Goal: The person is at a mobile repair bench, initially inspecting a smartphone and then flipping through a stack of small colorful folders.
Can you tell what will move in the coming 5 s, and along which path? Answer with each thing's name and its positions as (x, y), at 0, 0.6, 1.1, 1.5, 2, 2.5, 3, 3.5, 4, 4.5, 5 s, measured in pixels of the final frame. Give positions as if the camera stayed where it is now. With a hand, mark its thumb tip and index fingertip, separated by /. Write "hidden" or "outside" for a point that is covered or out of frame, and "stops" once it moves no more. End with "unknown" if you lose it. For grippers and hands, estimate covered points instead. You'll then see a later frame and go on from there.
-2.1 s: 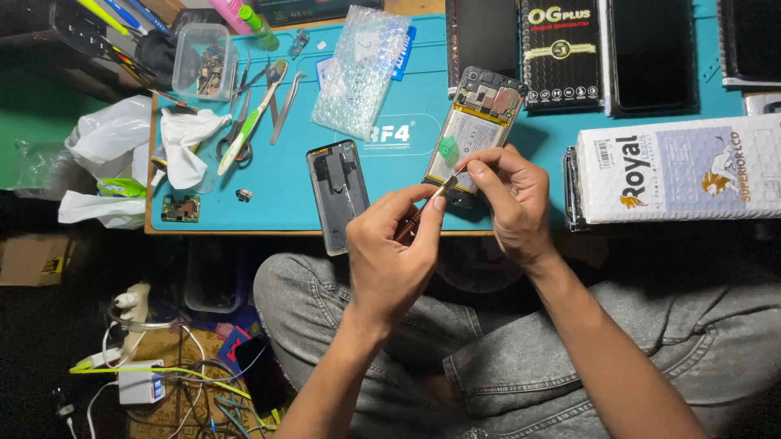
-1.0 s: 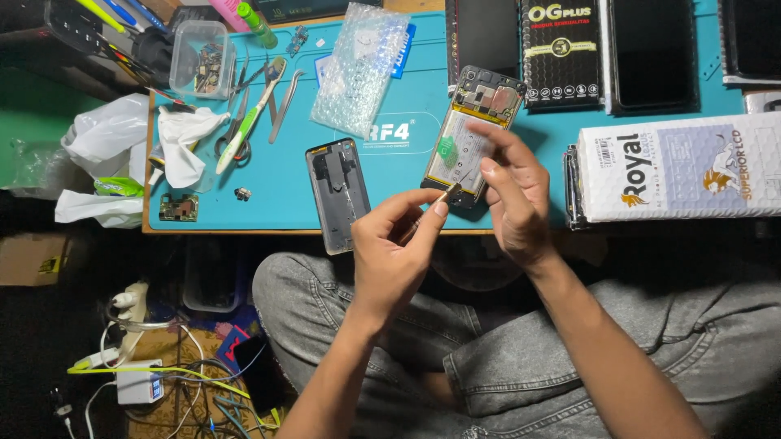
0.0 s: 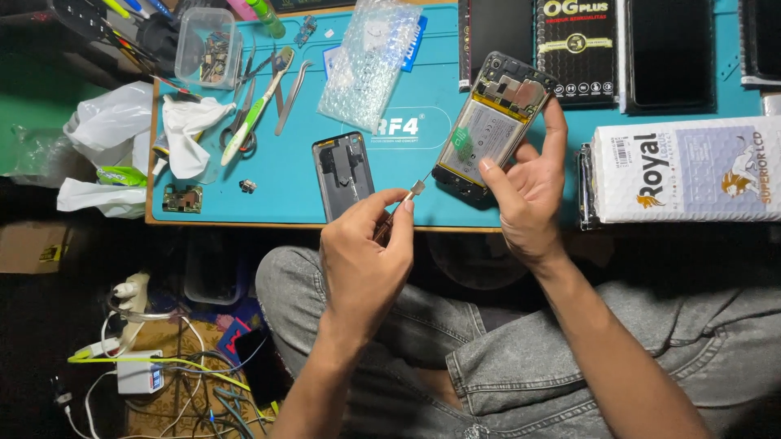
opened smartphone with exposed battery: (493, 129) (490, 130) (487, 130) (488, 132) (487, 130) (491, 129) (492, 128) (488, 126) (485, 128) (473, 144) (477, 141)
metal precision screwdriver: (395, 210) (400, 205) hidden hidden hidden hidden (396, 197) (297, 251) (304, 251) (404, 212) (418, 209)
left hand: (407, 205)/(412, 195) (415, 198)/(414, 189) (410, 198)/(422, 173) (430, 181)/(411, 207) (429, 181)/(412, 205) (438, 190)/(420, 179) (408, 190)/(403, 193) (304, 251)/(304, 237) (312, 252)/(313, 236) (422, 201)/(425, 190) (433, 203)/(434, 190)
right hand: (482, 161)/(553, 95) (475, 164)/(547, 96) (478, 165)/(542, 99) (477, 165)/(544, 99) (479, 163)/(540, 100) (479, 162)/(542, 95) (487, 156)/(552, 91) (489, 166)/(527, 88) (488, 167)/(522, 84) (451, 176)/(455, 152) (460, 164)/(457, 159)

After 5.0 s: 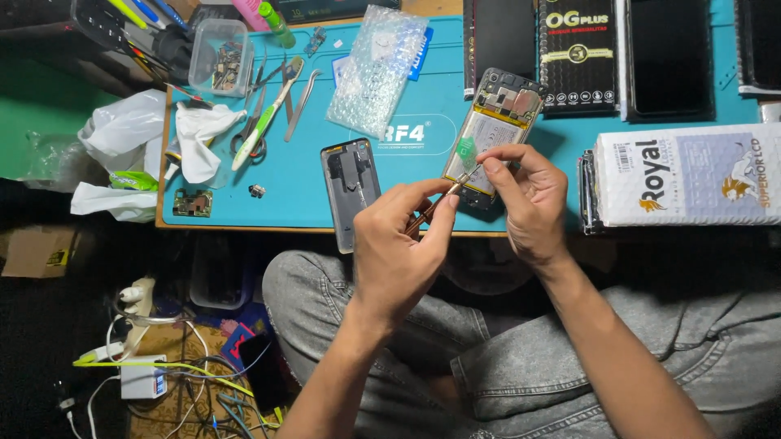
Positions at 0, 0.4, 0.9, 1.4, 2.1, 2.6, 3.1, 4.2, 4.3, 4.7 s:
metal precision screwdriver: (437, 204) (436, 204) (440, 201) (408, 213) (410, 212) hidden hidden hidden hidden (359, 194)
left hand: (452, 198)/(453, 185) (451, 196)/(454, 183) (457, 196)/(458, 186) (413, 219)/(411, 205) (420, 209)/(419, 198) (428, 197)/(417, 207) (438, 192)/(419, 208) (425, 209)/(418, 216) (430, 196)/(411, 217) (357, 208)/(373, 206)
right hand: (477, 161)/(473, 156) (478, 163)/(473, 163) (479, 163)/(476, 165) (490, 171)/(560, 93) (486, 167)/(557, 102) (488, 167)/(557, 103) (488, 168)/(556, 106) (492, 173)/(551, 106) (492, 175)/(551, 105) (492, 168)/(538, 96)

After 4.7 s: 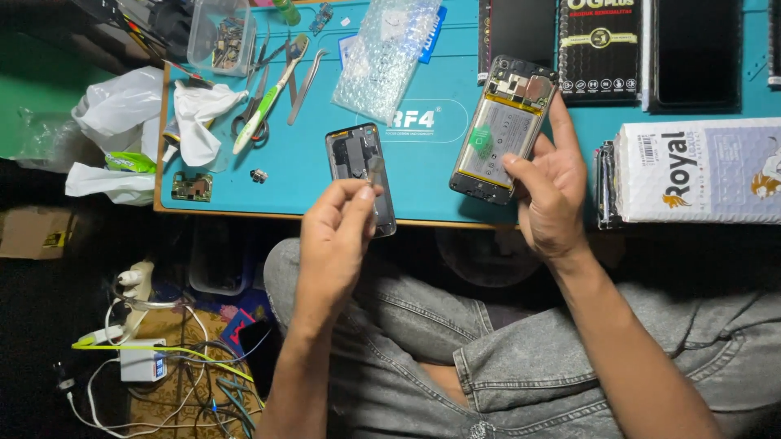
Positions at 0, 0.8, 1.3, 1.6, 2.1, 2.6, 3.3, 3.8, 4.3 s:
opened smartphone with exposed battery: (503, 129) (482, 156) (478, 157) (483, 157) (475, 151) stops
metal precision screwdriver: (370, 179) (341, 197) (327, 153) (334, 146) (322, 149) (321, 150) hidden hidden (317, 140)
bubble wrap pouch: (384, 59) (384, 59) (384, 59) (384, 59) (384, 59) (384, 59) (384, 59) (389, 45) (532, 164)
left hand: (367, 194)/(383, 192) (338, 203)/(332, 215) (309, 168)/(304, 148) (318, 154)/(310, 134) (316, 152)/(305, 134) (316, 150)/(305, 130) (379, 105)/(343, 73) (401, 99)/(353, 49) (339, 171)/(324, 188)
right hand: (506, 157)/(557, 85) (478, 160)/(491, 106) (476, 156)/(495, 129) (491, 144)/(498, 126) (524, 127)/(509, 124) (529, 126)/(514, 124) (525, 123)/(513, 121) (504, 131)/(500, 121) (622, 100)/(495, 88)

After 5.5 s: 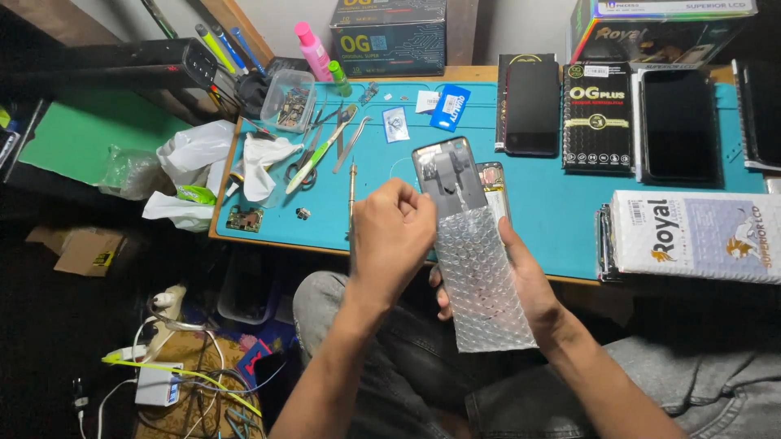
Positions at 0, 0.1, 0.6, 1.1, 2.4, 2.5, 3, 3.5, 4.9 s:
dark phone back cover: (459, 205) (454, 211) (489, 279) (471, 271) (777, 252) outside outside (762, 226) outside
bubble wrap pouch: (482, 280) (485, 283) (494, 285) (471, 271) (773, 251) outside outside (754, 224) outside
stack of white Royal LCD packets: (696, 237) (696, 237) (696, 237) (696, 237) (730, 250) (736, 250) (742, 249) (700, 218) outside
left hand: (422, 201)/(417, 220) (421, 197)/(409, 194) (465, 229)/(457, 211) (425, 224)/(424, 222) (736, 236)/(719, 218) (753, 246)/(726, 217) (750, 247)/(732, 248) outside/(711, 131) (639, 208)/(626, 197)
right hand: (514, 210)/(442, 246) (512, 214)/(442, 248) (515, 211)/(454, 242) (537, 276)/(503, 250) outside outside outside outside/(777, 212) outside

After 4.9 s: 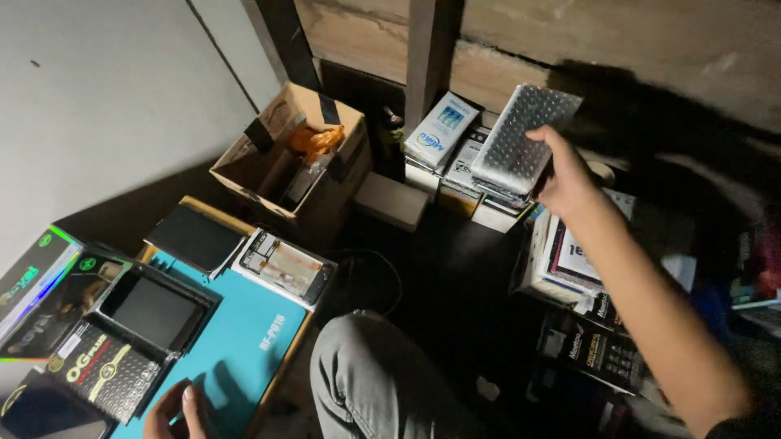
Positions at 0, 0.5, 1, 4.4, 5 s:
dark phone back cover: (522, 139) (531, 114) (535, 124) hidden hidden
bubble wrap pouch: (522, 139) (532, 113) (535, 122) (550, 107) hidden
stack of white Royal LCD packets: (519, 152) (528, 126) (532, 134) (549, 117) hidden
right hand: (536, 137)/(528, 139) (531, 108)/(537, 116) (515, 121)/(573, 78) (486, 177)/(485, 139) outside

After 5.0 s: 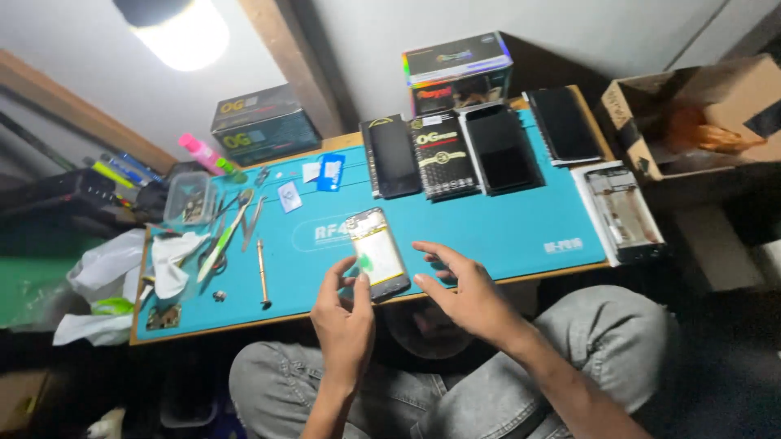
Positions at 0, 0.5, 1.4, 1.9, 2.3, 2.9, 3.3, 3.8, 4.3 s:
opened smartphone with exposed battery: (378, 254) (368, 247) (392, 240) (392, 242) (393, 241) (393, 242) (391, 241) (386, 235) (370, 234)
left hand: (366, 282)/(356, 260) (347, 275)/(341, 256) (383, 242)/(382, 234) (383, 244)/(382, 234) (382, 245)/(381, 236) (383, 245)/(382, 235) (382, 244)/(381, 236) (369, 237)/(374, 223) (353, 234)/(358, 195)
right hand: (422, 281)/(418, 246) (383, 256)/(396, 229) (403, 214)/(398, 203) (401, 215)/(398, 209) (402, 216)/(399, 209) (402, 217)/(400, 210) (400, 217)/(397, 211) (392, 216)/(394, 198) (384, 217)/(380, 192)

